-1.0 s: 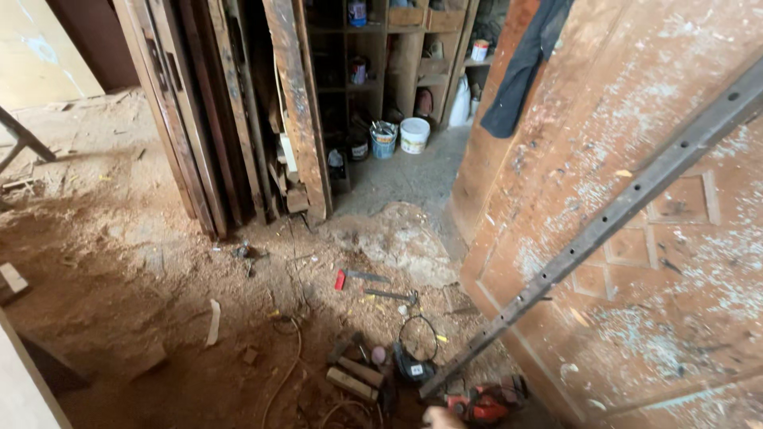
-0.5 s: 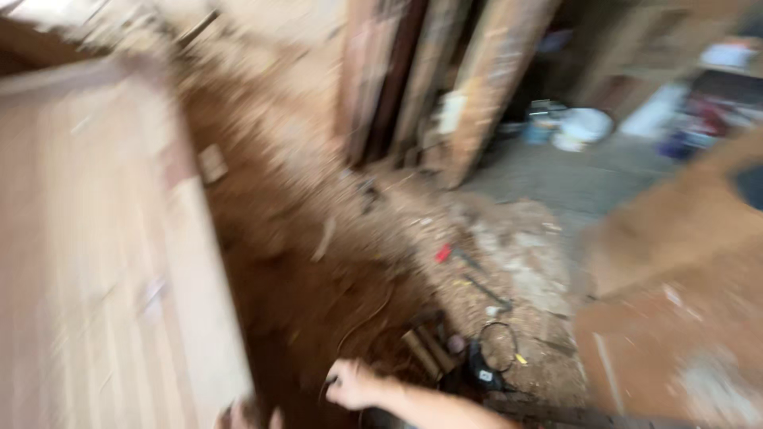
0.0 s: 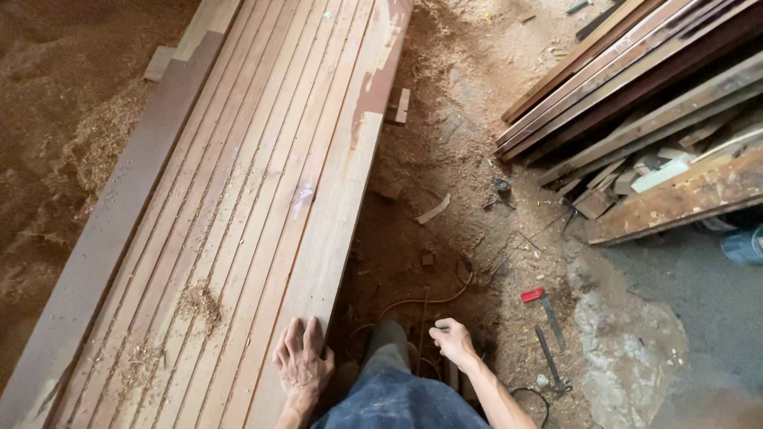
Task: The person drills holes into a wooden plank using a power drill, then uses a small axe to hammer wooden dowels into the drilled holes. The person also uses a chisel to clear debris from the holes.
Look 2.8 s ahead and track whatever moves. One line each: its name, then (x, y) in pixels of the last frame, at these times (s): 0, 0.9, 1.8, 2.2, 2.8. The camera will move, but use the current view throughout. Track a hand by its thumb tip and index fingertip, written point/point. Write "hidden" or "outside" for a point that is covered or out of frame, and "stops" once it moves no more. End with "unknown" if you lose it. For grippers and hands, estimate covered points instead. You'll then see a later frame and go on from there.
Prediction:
left hand: (329, 351)/(312, 319) (433, 148)/(403, 117) (417, 32)/(378, 38) (389, 120)/(385, 149) (353, 224)/(371, 230)
right hand: (432, 330)/(436, 325) (453, 131)/(453, 130) outside unknown

